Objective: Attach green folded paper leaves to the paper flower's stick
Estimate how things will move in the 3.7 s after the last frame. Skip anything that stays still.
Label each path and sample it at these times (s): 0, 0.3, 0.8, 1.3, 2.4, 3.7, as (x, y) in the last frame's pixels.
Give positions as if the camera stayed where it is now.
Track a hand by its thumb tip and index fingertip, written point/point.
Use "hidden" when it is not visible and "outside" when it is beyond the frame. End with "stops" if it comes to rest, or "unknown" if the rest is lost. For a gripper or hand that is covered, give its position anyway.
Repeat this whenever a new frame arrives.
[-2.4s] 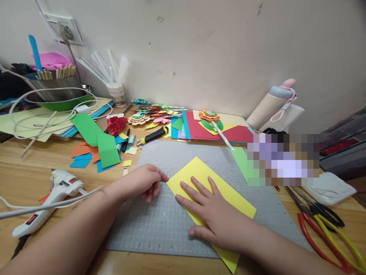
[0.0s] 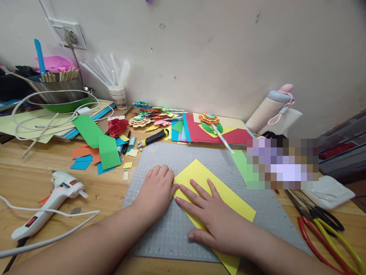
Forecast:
left hand: (178, 183)/(172, 183) (177, 185)/(183, 182) (176, 186)/(192, 179) (185, 185)/(188, 184) (194, 181)/(197, 177) (194, 182)/(196, 176)
right hand: (189, 242)/(176, 201) (198, 200)/(187, 182) (205, 178)/(196, 166) (207, 178)/(197, 164) (203, 164)/(196, 160) (242, 187)/(217, 178)

